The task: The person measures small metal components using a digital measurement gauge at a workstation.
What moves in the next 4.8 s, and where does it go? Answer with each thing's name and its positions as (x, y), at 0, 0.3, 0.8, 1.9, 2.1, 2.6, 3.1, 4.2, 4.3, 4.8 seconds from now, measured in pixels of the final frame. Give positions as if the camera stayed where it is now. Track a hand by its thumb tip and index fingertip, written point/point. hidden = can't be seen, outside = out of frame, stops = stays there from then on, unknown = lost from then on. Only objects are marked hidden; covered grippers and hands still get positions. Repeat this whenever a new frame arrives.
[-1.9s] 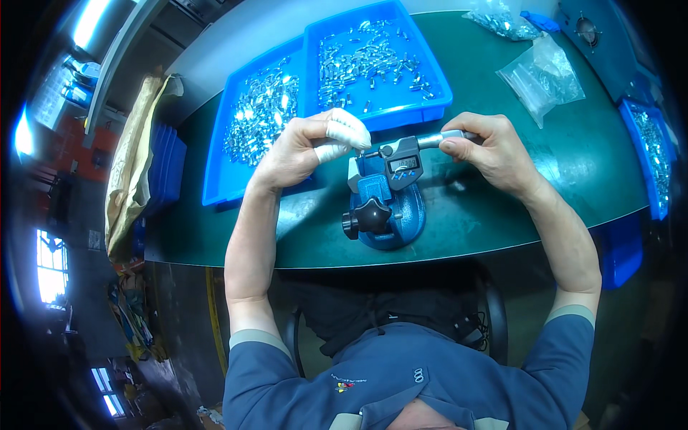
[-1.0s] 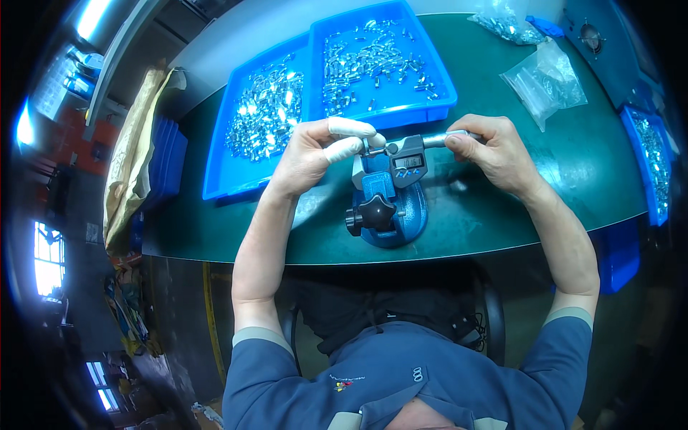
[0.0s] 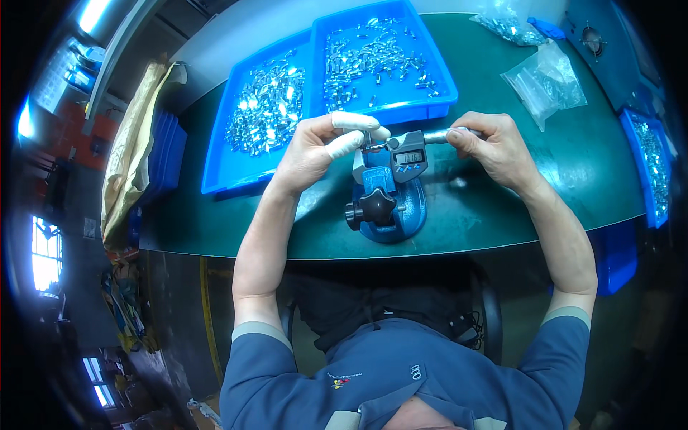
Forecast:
left hand: (362, 136)/(375, 125) (361, 138)/(374, 125) (361, 137)/(372, 127) (362, 129)/(375, 122) (364, 134)/(374, 123) (367, 134)/(377, 125) (363, 133)/(372, 121) (338, 96)/(345, 77) (361, 105)/(373, 91) (360, 101)/(365, 87)

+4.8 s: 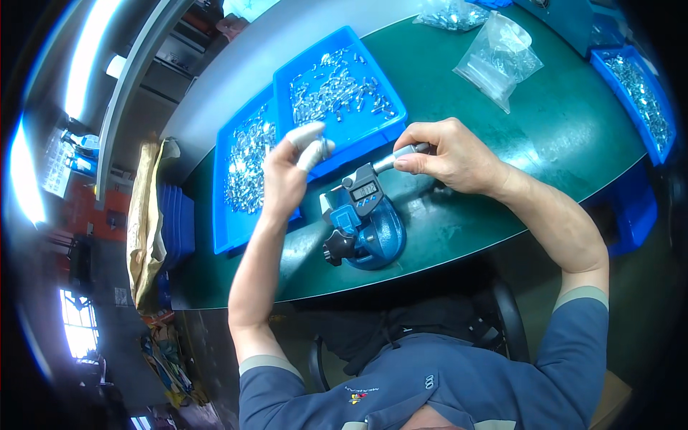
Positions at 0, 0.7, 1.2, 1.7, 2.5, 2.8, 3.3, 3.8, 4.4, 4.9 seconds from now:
small shiny metal component: (324, 147) (326, 181) (325, 183) (326, 183) (327, 183) (328, 183) hidden hidden hidden hidden
small shiny metal component: hidden hidden hidden hidden hidden hidden hidden (312, 140) (328, 173) (328, 181)
left hand: (319, 146)/(321, 132) (316, 177)/(320, 166) (317, 180)/(321, 169) (318, 180)/(322, 169) (318, 180)/(322, 168) (319, 182)/(323, 168) (278, 165)/(274, 152) (319, 144)/(320, 130) (321, 167)/(328, 163) (319, 173)/(328, 173)

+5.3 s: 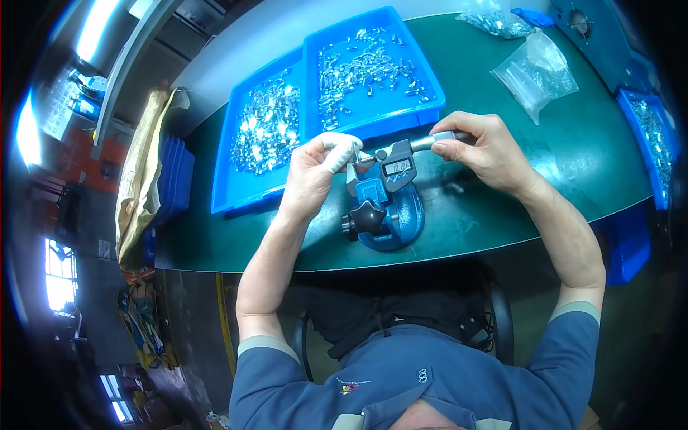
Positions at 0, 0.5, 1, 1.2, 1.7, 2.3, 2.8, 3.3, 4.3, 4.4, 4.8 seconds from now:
left hand: (352, 146)/(358, 146) (351, 146)/(358, 146) (350, 145)/(358, 146) (350, 146)/(358, 146) (322, 133)/(327, 130) (340, 117)/(345, 105) (341, 154)/(347, 142) (346, 157)/(351, 146) (348, 155)/(356, 144) (349, 155)/(357, 144) (352, 157)/(362, 145)

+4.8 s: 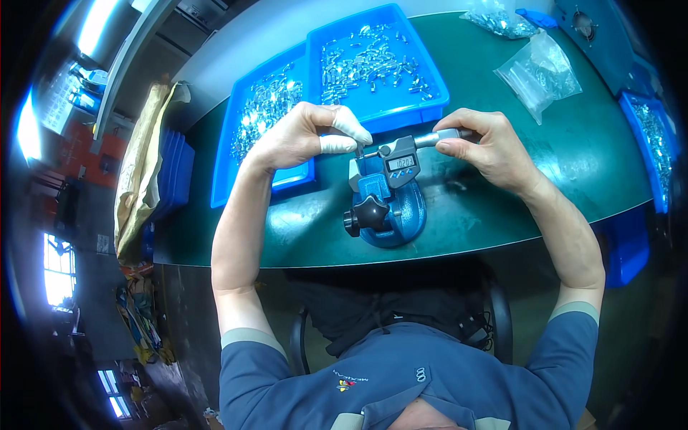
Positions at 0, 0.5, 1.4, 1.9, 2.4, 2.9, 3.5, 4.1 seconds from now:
small shiny metal component: (360, 150) (360, 149) (360, 147) (346, 129) hidden hidden hidden hidden
left hand: (356, 152)/(366, 141) (357, 152)/(366, 140) (359, 150)/(367, 134) (338, 127)/(346, 116) (328, 112)/(328, 100) (337, 111)/(341, 104) (351, 128)/(359, 118) (354, 145)/(358, 133)

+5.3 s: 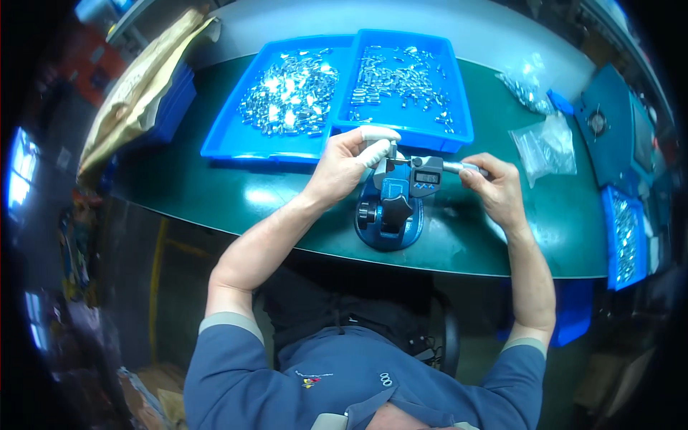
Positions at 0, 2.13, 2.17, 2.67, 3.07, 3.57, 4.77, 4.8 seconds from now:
left hand: (385, 143)/(396, 138) (361, 129)/(368, 123) (360, 129)/(367, 123) (378, 146)/(384, 133) (382, 154)/(387, 143) stops

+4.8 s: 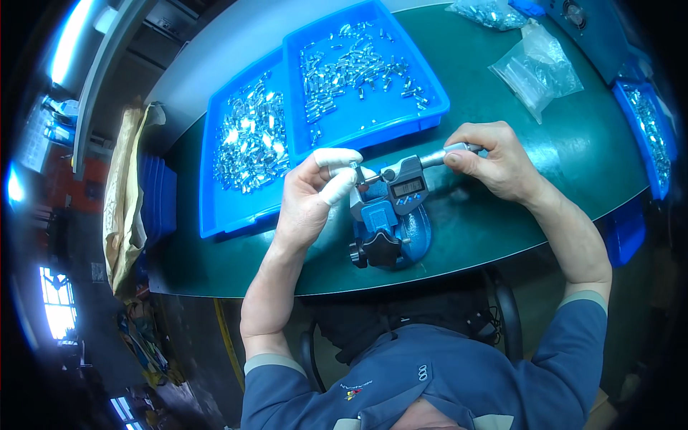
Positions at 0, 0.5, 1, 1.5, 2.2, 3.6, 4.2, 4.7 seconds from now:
left hand: (353, 176)/(355, 157) (262, 116)/(252, 102) (318, 143)/(322, 126) (333, 126)/(333, 114) (353, 172)/(355, 153) (346, 166)/(351, 150) (312, 138)/(316, 119) (331, 118)/(323, 111)

